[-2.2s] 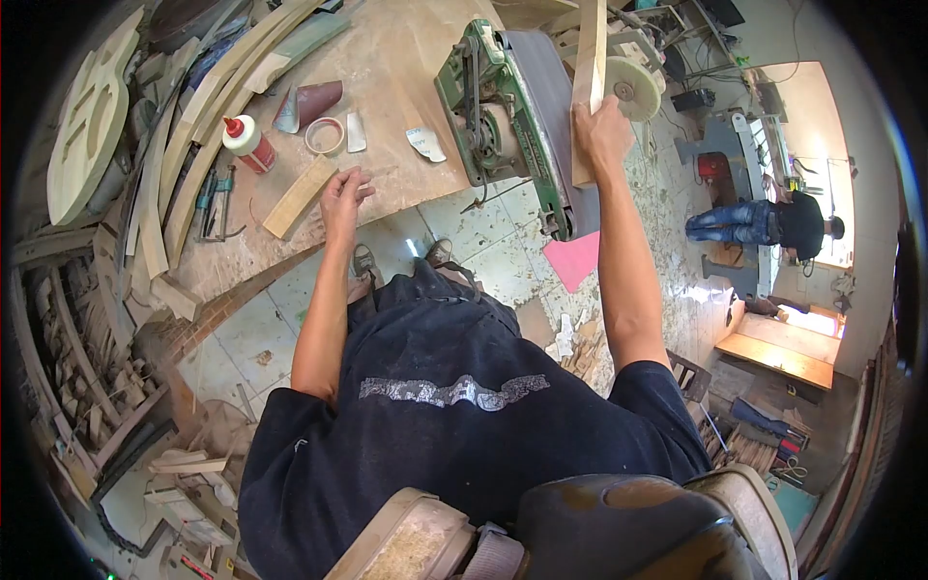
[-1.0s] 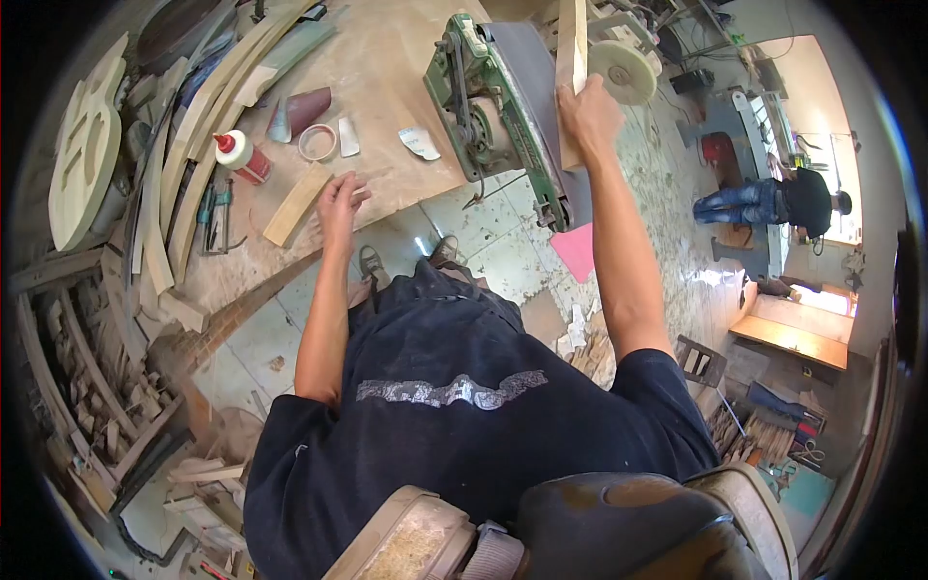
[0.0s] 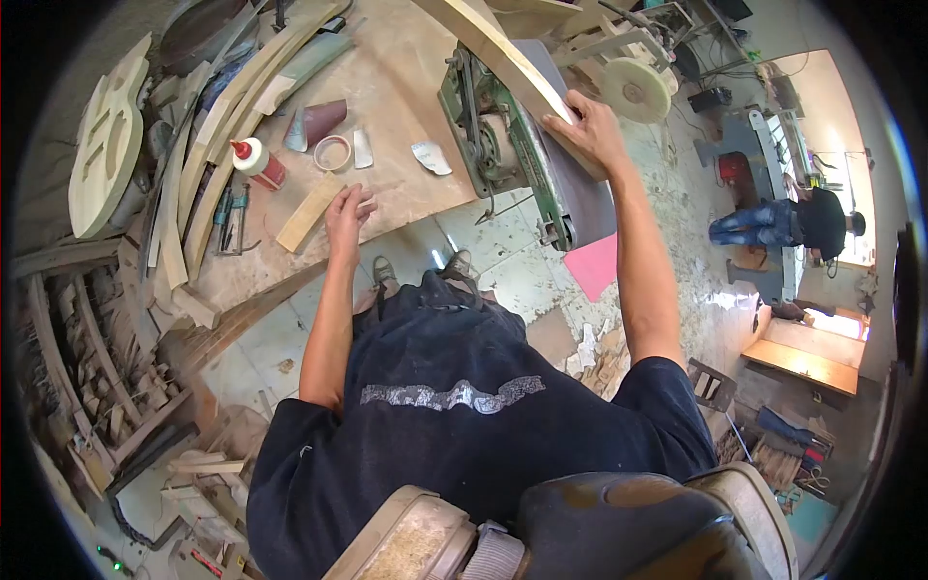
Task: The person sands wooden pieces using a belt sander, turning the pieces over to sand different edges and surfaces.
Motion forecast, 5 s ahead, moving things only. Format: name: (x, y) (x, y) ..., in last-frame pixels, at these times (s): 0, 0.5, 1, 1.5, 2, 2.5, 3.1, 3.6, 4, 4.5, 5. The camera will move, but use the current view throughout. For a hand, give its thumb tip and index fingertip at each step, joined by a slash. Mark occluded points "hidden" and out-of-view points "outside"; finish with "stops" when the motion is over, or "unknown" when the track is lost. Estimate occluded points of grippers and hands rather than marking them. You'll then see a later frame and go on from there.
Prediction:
long curved wooden strip: (478, 36) (497, 45) (463, 44) (476, 38) (500, 49) (490, 47) (473, 37) (537, 38) (564, 33) (561, 35) (497, 41)
right hand: (547, 118)/(569, 113) (568, 130)/(585, 123) (545, 125)/(564, 118) (554, 127)/(569, 119) (572, 135)/(589, 130) (564, 136)/(579, 126) (545, 129)/(565, 123) (564, 118)/(583, 124) (572, 116)/(592, 123) (570, 119)/(592, 126) (556, 128)/(578, 127)

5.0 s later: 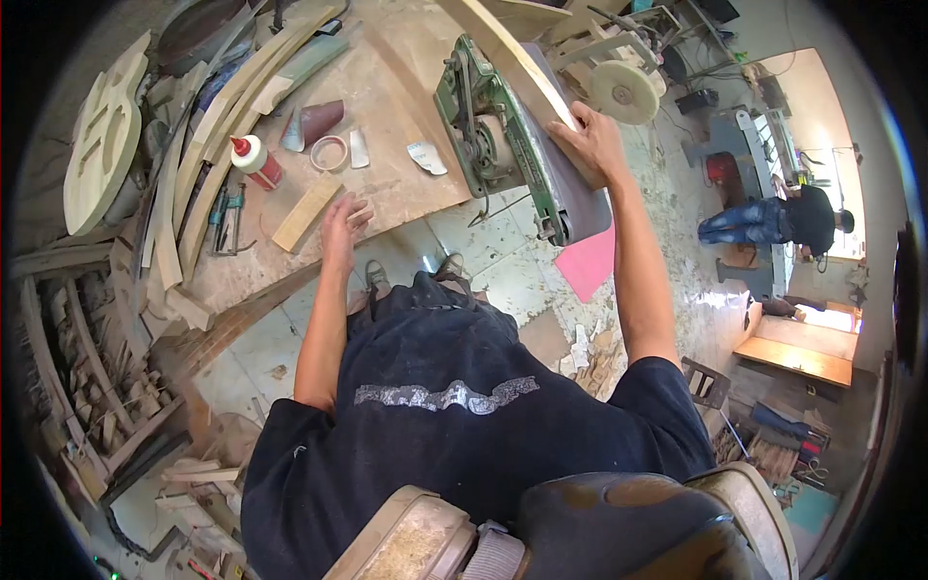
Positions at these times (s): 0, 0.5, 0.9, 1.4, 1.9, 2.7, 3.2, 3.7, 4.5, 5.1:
long curved wooden strip: (496, 42) (483, 41) (490, 44) (478, 40) (495, 48) (430, 49) (409, 105) (416, 112) (410, 119) (427, 85)
left hand: (348, 198)/(354, 194) (345, 202)/(351, 199) (349, 203)/(353, 201) (345, 200)/(350, 196) (344, 198)/(348, 195) (305, 203)/(313, 199) (352, 190)/(362, 190) (426, 200)/(423, 195) (410, 180)/(421, 189) (397, 166)/(423, 185)
right hand: (553, 125)/(573, 125) (554, 123)/(569, 117) (555, 128)/(572, 123) (547, 125)/(563, 121) (562, 132)/(580, 129) (491, 126)/(504, 142) (445, 154)/(416, 164) (454, 170)/(425, 176) (435, 170)/(416, 180) (461, 168)/(451, 174)

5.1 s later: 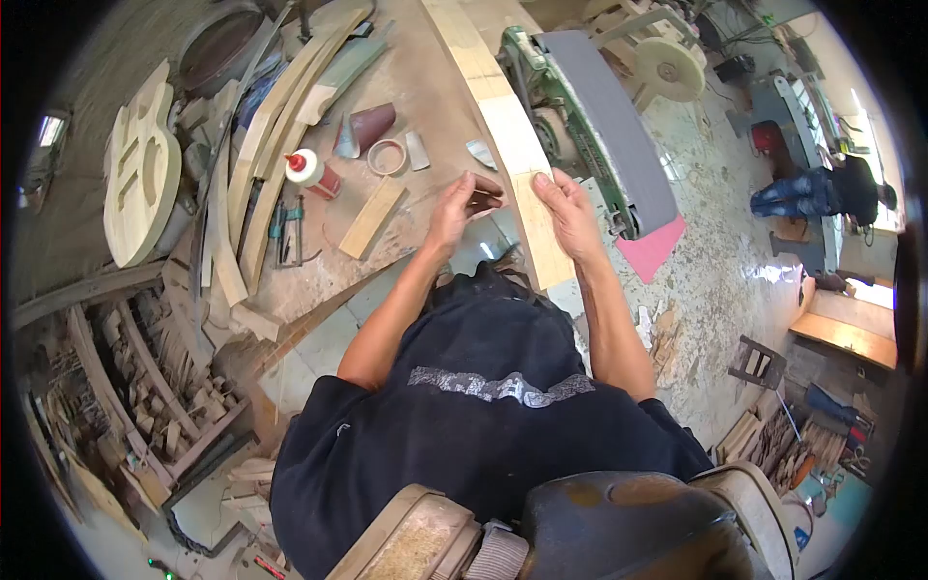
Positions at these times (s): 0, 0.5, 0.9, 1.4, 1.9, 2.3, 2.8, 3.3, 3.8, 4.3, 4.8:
long curved wooden strip: (490, 90) (616, 38) (611, 42) (571, 42) (533, 46) (563, 56) (550, 62) (566, 68) (566, 69) (542, 67) (575, 73)
left hand: (467, 173)/(494, 189) (440, 175)/(462, 185) (427, 184)/(449, 190) (425, 189)/(447, 192) (494, 129)/(483, 102) (568, 69)/(574, 50) (526, 58)/(530, 39) (552, 69)/(554, 49) (558, 74)/(557, 52) (521, 68)/(523, 48) (567, 79)/(565, 58)
right hand: (536, 175)/(525, 180) (638, 123)/(657, 131) (633, 118)/(653, 127) (616, 117)/(636, 118) (614, 122)/(628, 117) (642, 138)/(652, 131) (617, 117)/(627, 112) (632, 127)/(647, 127) (636, 129)/(652, 129) (611, 121)/(629, 120) (647, 139)/(654, 135)

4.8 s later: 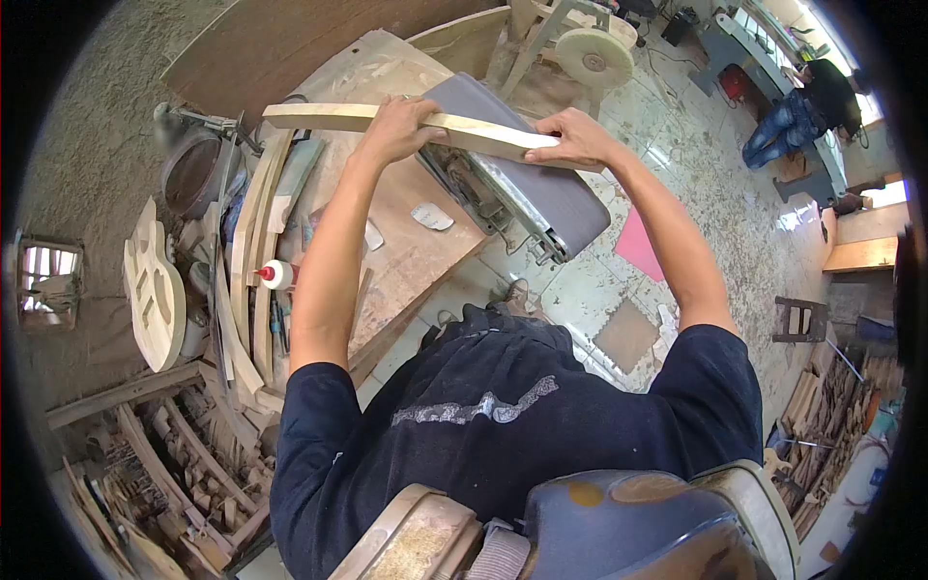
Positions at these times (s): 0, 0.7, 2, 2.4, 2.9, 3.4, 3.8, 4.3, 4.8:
long curved wooden strip: (442, 126) (411, 133) (399, 140) (369, 151) (398, 185) (401, 187) (398, 190) (396, 197) (389, 197)
short wooden block: (361, 297) (361, 297) (361, 297) (361, 297) (361, 297) (361, 297) (361, 297) (355, 293) (386, 270)
left hand: (441, 134)/(436, 113) (402, 140)/(398, 120) (381, 141)/(383, 121) (308, 180)/(319, 183) (381, 269)/(396, 253) (391, 268)/(398, 250) (401, 280)/(401, 257) (355, 312)/(333, 302) (384, 300)/(356, 289)
right hand: (530, 158)/(547, 148) (490, 159)/(521, 145) (467, 179)/(492, 163) (400, 214)/(401, 232) (413, 229)/(404, 244) (418, 228)/(405, 243) (421, 236)/(407, 250) (417, 272)/(431, 281) (375, 271)/(386, 257)

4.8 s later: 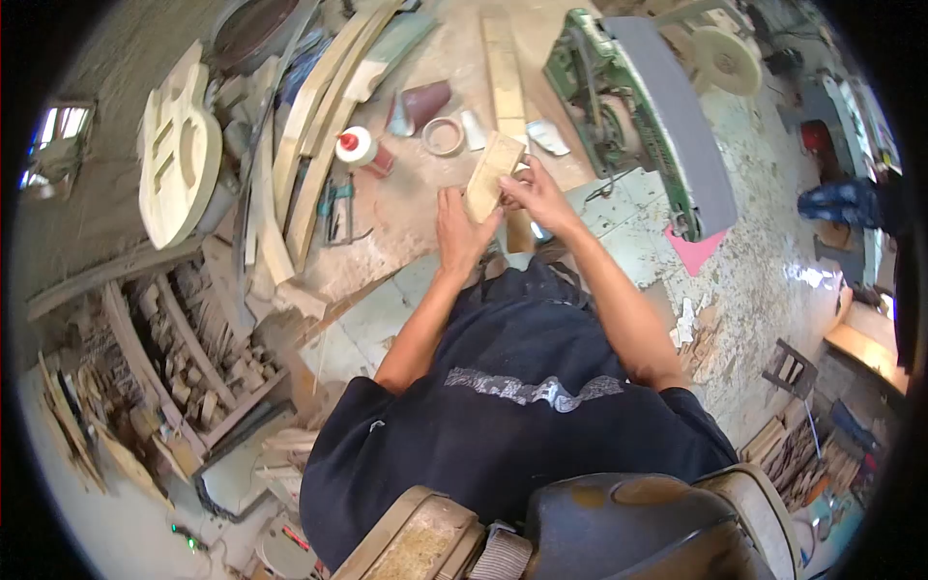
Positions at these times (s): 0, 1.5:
short wooden block: (492, 177) (703, 141)
left hand: (500, 212)/(466, 189) (722, 165)/(682, 57)
right hand: (504, 176)/(509, 164) (697, 95)/(696, 70)

